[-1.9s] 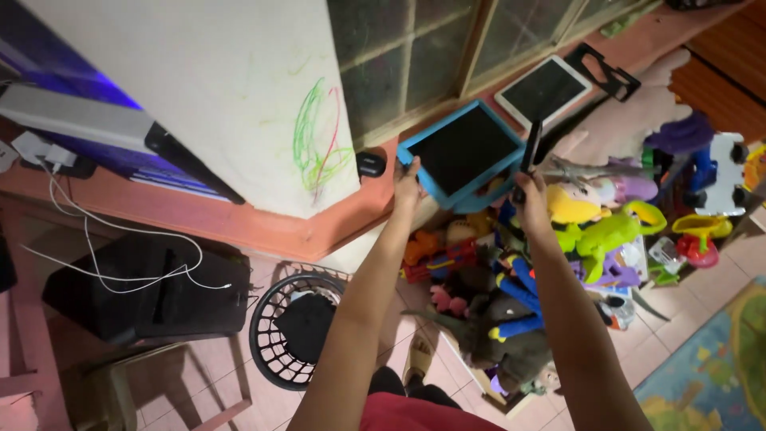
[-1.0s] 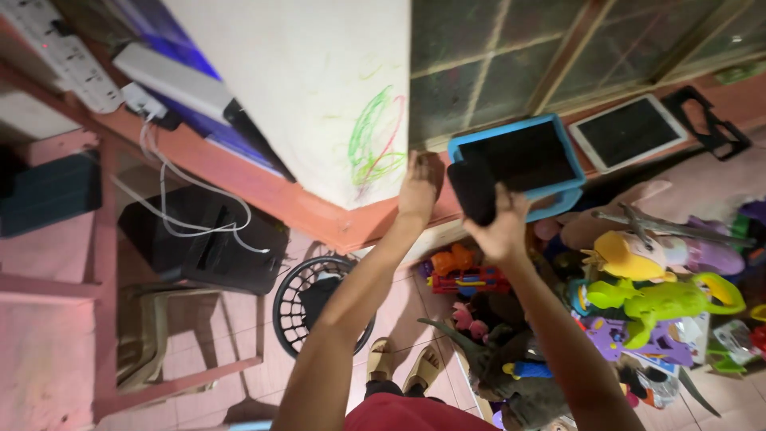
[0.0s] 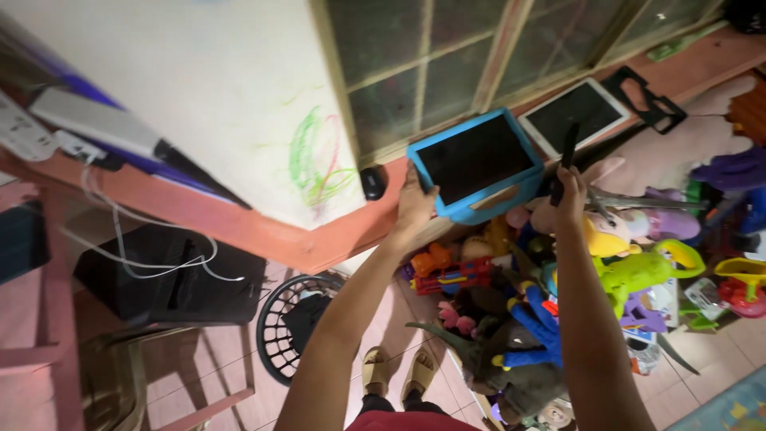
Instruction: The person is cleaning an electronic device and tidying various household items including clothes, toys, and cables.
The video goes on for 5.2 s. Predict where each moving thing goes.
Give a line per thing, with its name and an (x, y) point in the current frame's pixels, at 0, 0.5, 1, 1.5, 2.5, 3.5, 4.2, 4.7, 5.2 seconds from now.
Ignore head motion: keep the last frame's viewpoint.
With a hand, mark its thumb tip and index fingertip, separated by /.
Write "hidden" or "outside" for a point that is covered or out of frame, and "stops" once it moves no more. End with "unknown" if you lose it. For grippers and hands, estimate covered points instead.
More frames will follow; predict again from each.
tablet in blue case: (475, 163) (484, 159) (492, 160) stops
black smartphone: (565, 158) (561, 145) (426, 174) (389, 185) hidden hidden hidden hidden hidden
tablet with dark teal cover: (20, 239) (20, 239) (20, 239) (20, 239) (20, 239) (84, 257) (112, 241) (106, 222) (118, 215)
black smartphone with clock display: hidden hidden hidden hidden hidden hidden outside (0, 266) (10, 270)
left hand: (438, 190)/(410, 160) (445, 181)/(414, 153) (396, 178)/(392, 164) (349, 233)/(352, 205) (96, 361)/(58, 340) (56, 275)/(66, 287) (69, 285)/(81, 292) (23, 253)/outside (23, 254)/outside
right hand: (563, 166)/(561, 171) (566, 152)/(559, 150) (421, 204)/(446, 164) (373, 211)/(385, 186) (125, 305)/(104, 276) (105, 235)/(103, 211) (59, 236)/(59, 231) (58, 224)/(53, 213) (78, 218)/(80, 203)

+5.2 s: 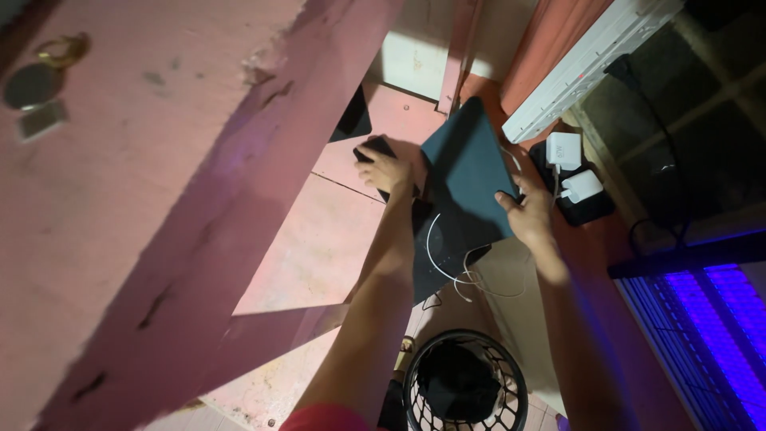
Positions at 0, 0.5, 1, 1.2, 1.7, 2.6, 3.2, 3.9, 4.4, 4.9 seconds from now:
tablet with dark teal cover: (469, 174) (477, 193) (491, 218) (483, 218) (477, 233) outside outside outside outside outside
black smartphone with clock display: (381, 159) (434, 208) (457, 226) (452, 229) (444, 239) outside outside outside outside outside
white chargers with cables: (566, 171) (566, 171) (566, 171) (571, 181) (569, 171) outside outside outside outside outside
left hand: (402, 157)/(354, 144) (434, 201)/(407, 193) (463, 230)/(453, 216) (453, 227)/(450, 219) (450, 237)/(444, 223) outside outside outside outside outside
right hand: (496, 194)/(505, 176) (511, 220)/(515, 204) (558, 228)/(540, 226) (564, 212)/(594, 194) (576, 185)/(600, 171) outside outside outside outside outside

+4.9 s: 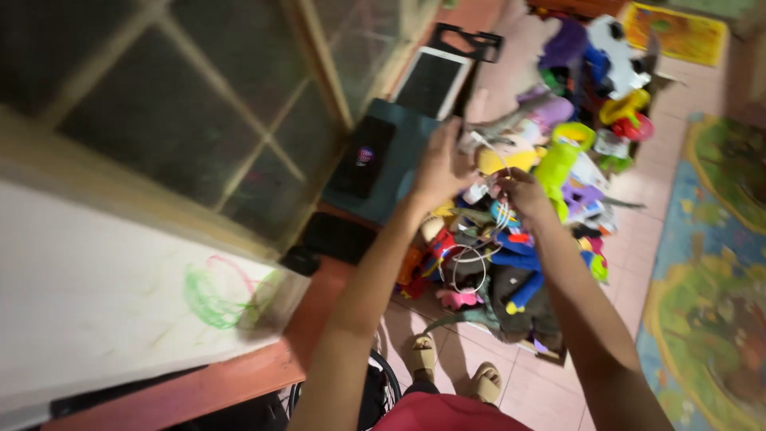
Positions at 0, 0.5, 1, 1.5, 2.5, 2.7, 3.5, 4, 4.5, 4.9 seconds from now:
white chargers with cables: (485, 221) outside outside outside outside outside outside outside outside outside
left hand: (481, 177)/(456, 118) outside outside outside outside outside outside outside outside outside
right hand: (499, 180)/(494, 176) outside outside outside outside outside outside outside outside outside

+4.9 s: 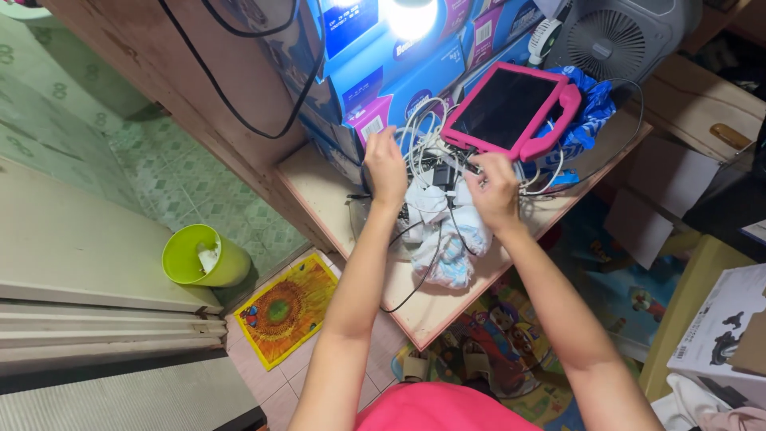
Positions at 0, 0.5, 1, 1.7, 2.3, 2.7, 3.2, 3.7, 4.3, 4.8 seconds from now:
white chargers with cables: (427, 168) (437, 170) (461, 158) stops
small blue and purple carton: (565, 178) (565, 178) (585, 180) (690, 157) outside outside outside outside outside outside
left hand: (393, 138)/(398, 130) (398, 158)/(395, 149) (577, 204)/(583, 194) (667, 168)/(670, 144) outside outside outside outside outside outside
right hand: (461, 177)/(464, 165) (476, 161)/(482, 141) (580, 190)/(604, 173) (664, 169)/(688, 151) outside outside outside outside outside outside

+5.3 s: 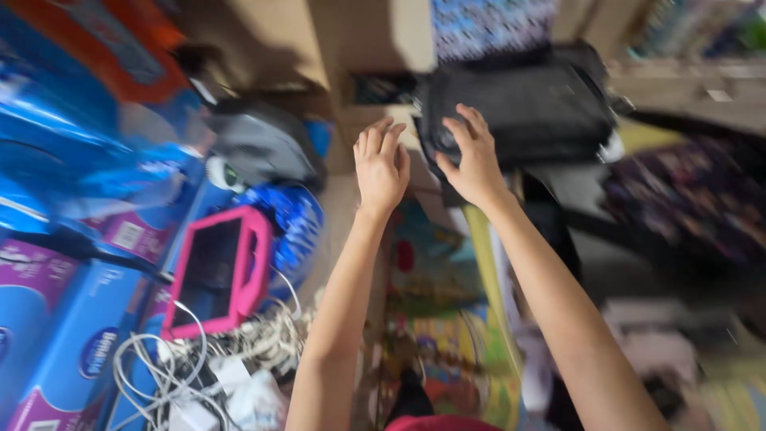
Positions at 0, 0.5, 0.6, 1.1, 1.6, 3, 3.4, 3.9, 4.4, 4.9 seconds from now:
bundle of pink, black and white clothes: (622, 365) (622, 365) (622, 365) (622, 365) (634, 369) outside outside outside hidden hidden
left hand: (400, 148)/(402, 125) (577, 273)/(598, 259) (617, 307)/(645, 297) (632, 384)/(661, 381) (576, 366)/(589, 355) outside outside outside unknown
right hand: (438, 155)/(446, 122) (619, 281)/(643, 256) (668, 317)/(703, 296) (675, 396)/(723, 393) (611, 368)/(611, 370) outside outside outside unknown

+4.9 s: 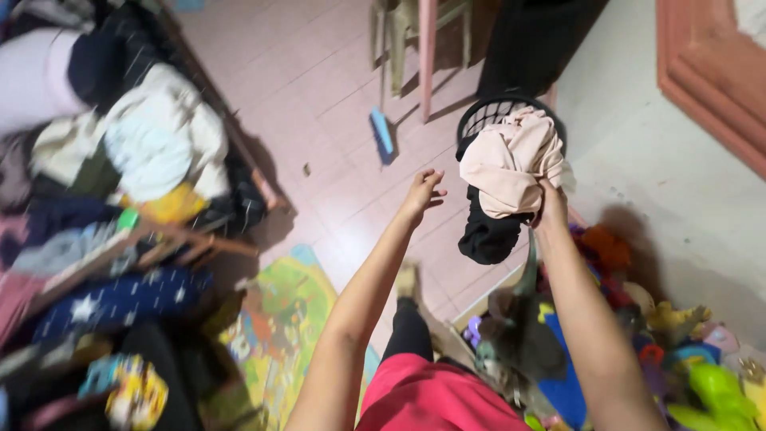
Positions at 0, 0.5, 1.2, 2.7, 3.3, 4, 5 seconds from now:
bundle of pink, black and white clothes: (509, 174) (544, 104) (498, 105) hidden hidden hidden hidden
yellow patterned garment: (135, 393) hidden hidden (131, 394) (187, 370) (186, 354) (146, 306)
teal striped garment: (99, 375) (99, 375) (99, 375) (99, 375) (125, 356) (153, 370) (113, 339)
left hand: (441, 171)/(434, 169) (494, 102)/(489, 104) (452, 97)/(436, 88) (122, 406)/(103, 426) (180, 381)/(170, 392) (159, 375)/(167, 373) (98, 322)/(103, 322)
right hand: (541, 175)/(541, 166) (566, 110)/(574, 104) (482, 111)/(497, 83) (130, 360)/(92, 358) (167, 362)/(158, 352) (144, 364)/(148, 367) (126, 308)/(128, 308)

